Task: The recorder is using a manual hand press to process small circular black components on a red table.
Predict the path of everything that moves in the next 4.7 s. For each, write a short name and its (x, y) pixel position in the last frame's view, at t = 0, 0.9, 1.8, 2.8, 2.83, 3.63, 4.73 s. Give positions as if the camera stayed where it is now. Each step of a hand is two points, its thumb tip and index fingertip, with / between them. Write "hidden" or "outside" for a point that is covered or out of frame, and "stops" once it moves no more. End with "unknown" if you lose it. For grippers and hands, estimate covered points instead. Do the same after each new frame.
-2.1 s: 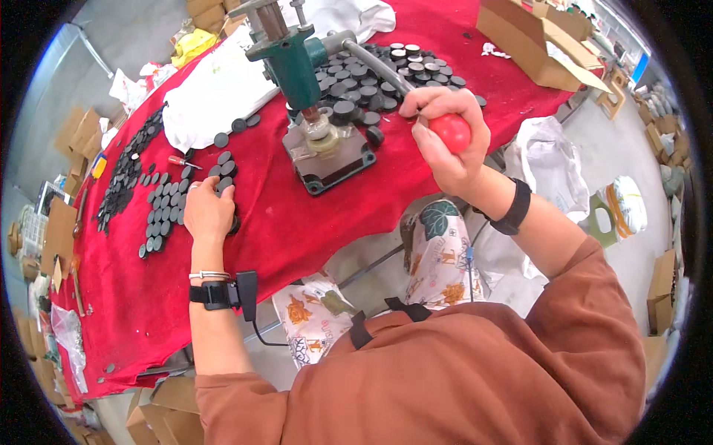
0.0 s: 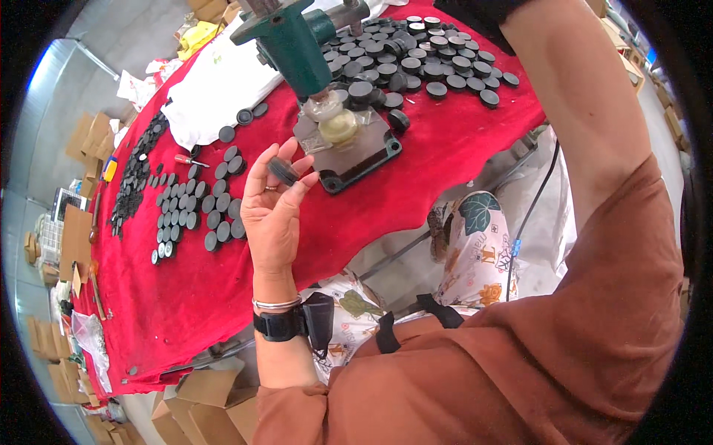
press lever with red ball knob: hidden outside outside (424, 47) (423, 43) outside outside
black round cap: (282, 170) (398, 75) hidden hidden hidden hidden hidden
black round cap: hidden (285, 168) (320, 127) (344, 112) (344, 112) (344, 112) hidden
black round cap: hidden hidden hidden hidden hidden (308, 128) (332, 125)
left hand: (300, 184)/(276, 143) (403, 83)/(377, 74) (325, 133)/(281, 104) (249, 164)/(230, 164) (248, 165)/(229, 166) (330, 133)/(296, 108) (292, 148)/(277, 136)

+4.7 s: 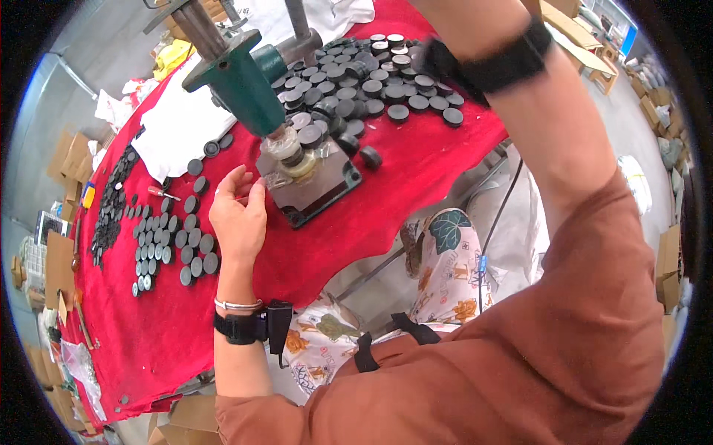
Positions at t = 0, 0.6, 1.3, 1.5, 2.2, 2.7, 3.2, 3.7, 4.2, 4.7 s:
press lever with red ball knob: (296, 16) (294, 1) (294, 1) (294, 1) (294, 1) (294, 1) outside outside (298, 12) (314, 20)
black round cap: hidden hidden hidden hidden hidden hidden (232, 193) (225, 176) (275, 173) (276, 171)
left hand: (258, 181)/(243, 168) (275, 161)/(265, 140) (267, 167)/(256, 147) (265, 166)/(256, 147) (268, 162)/(254, 146) (198, 170)/(187, 162) (231, 194)/(227, 181) (229, 177)/(226, 165) (298, 163)/(255, 131) (299, 165)/(244, 138)
right hand: outside (335, 153)/(316, 107) (335, 107)/(333, 92) (347, 70)/(348, 45) (363, 98)/(349, 75) (344, 106)/(340, 90) (340, 106)/(344, 100) unknown

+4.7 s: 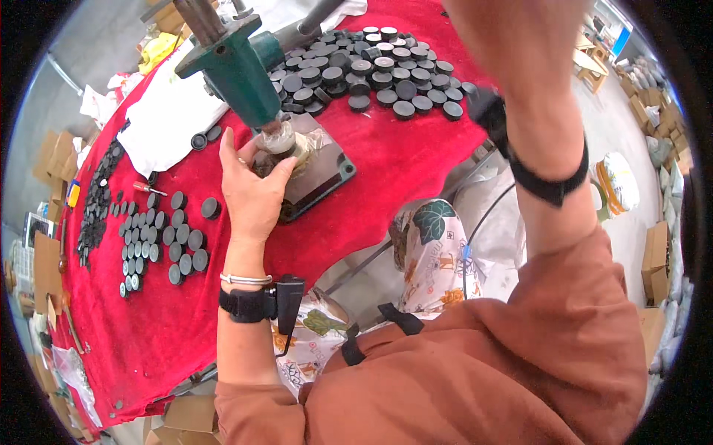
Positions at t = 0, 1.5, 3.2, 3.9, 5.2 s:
press lever with red ball knob: (323, 10) (315, 7) (312, 8) (371, 86) (369, 84)
black round cap: (209, 207) (262, 163) hidden hidden hidden
left hand: (288, 158)/(232, 130) (287, 152)/(245, 126) (283, 156)/(239, 130) (207, 228)/(182, 219) (230, 183)/(207, 169)

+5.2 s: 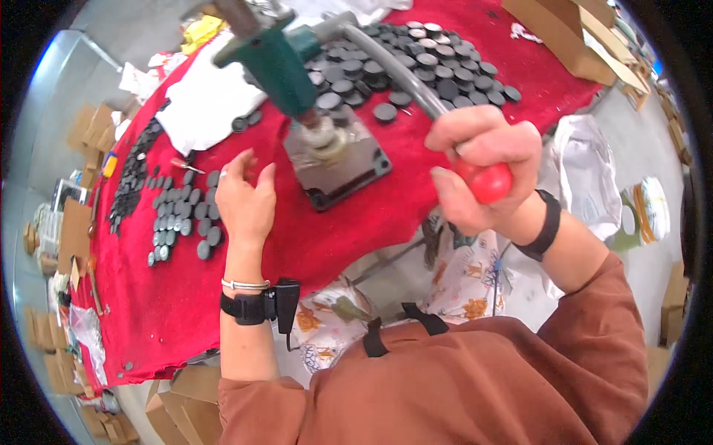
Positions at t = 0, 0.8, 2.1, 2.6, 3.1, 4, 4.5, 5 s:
press lever with red ball knob: (410, 82) outside outside outside (357, 3) outside outside (364, 0)
black round cap: hidden (306, 154) (324, 141) (324, 141) (324, 141) hidden hidden hidden
black round cap: (204, 250) (204, 250) (211, 250) (305, 168) (305, 153) (328, 133) stops
black round cap: (214, 236) (214, 236) (214, 236) (214, 236) (214, 236) (218, 232) (314, 150) (305, 149)
left hand: (268, 167)/(246, 151) (310, 162)/(289, 135) (220, 249)/(207, 233) (303, 178)/(279, 150) (321, 146)/(277, 116) (224, 237)/(210, 227) (324, 153)/(271, 127) (329, 143)/(281, 119)

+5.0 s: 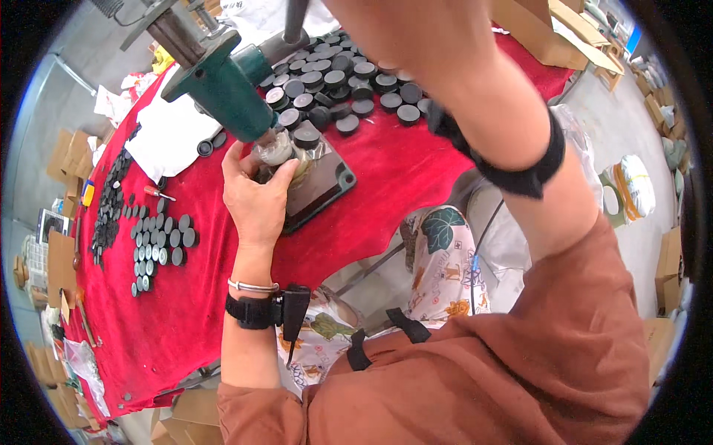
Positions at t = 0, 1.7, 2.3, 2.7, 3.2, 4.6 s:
press lever with red ball knob: (296, 16) (285, 24) (344, 84) (263, 33) (287, 28) (290, 10)
black round cap: hidden (261, 178) (283, 164) (283, 164) (283, 164) hidden
black round cap: (184, 222) (184, 222) (204, 208) (217, 199) (260, 176) hidden
left hand: (291, 162)/(243, 141) (290, 166)/(242, 142) (203, 211)/(180, 202) (225, 204)/(202, 183) (290, 163)/(251, 136) (361, 162)/(316, 126)

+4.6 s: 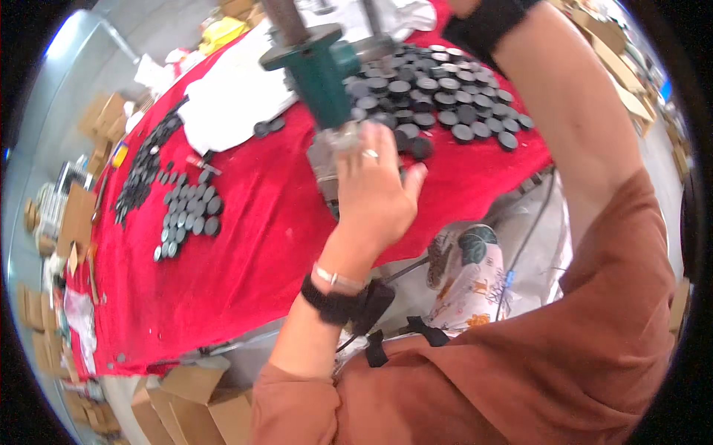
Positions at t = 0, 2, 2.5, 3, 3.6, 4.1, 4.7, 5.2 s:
press lever with red ball knob: (371, 17) hidden hidden hidden (367, 21) (413, 37) (447, 114) (382, 24)
black round cap: hidden (251, 267) (251, 267) (261, 261) (312, 171) (323, 165) (348, 157) (348, 157)
black round cap: hidden (286, 230) (286, 230) (286, 230) hidden hidden (283, 228) (308, 192)
left hand: (415, 169)/(380, 128) (210, 188)/(203, 169) (259, 180)/(254, 156) (257, 261)/(247, 242) (321, 183)/(293, 149) (346, 158)/(299, 125) (290, 223)/(278, 208) (313, 200)/(288, 168)

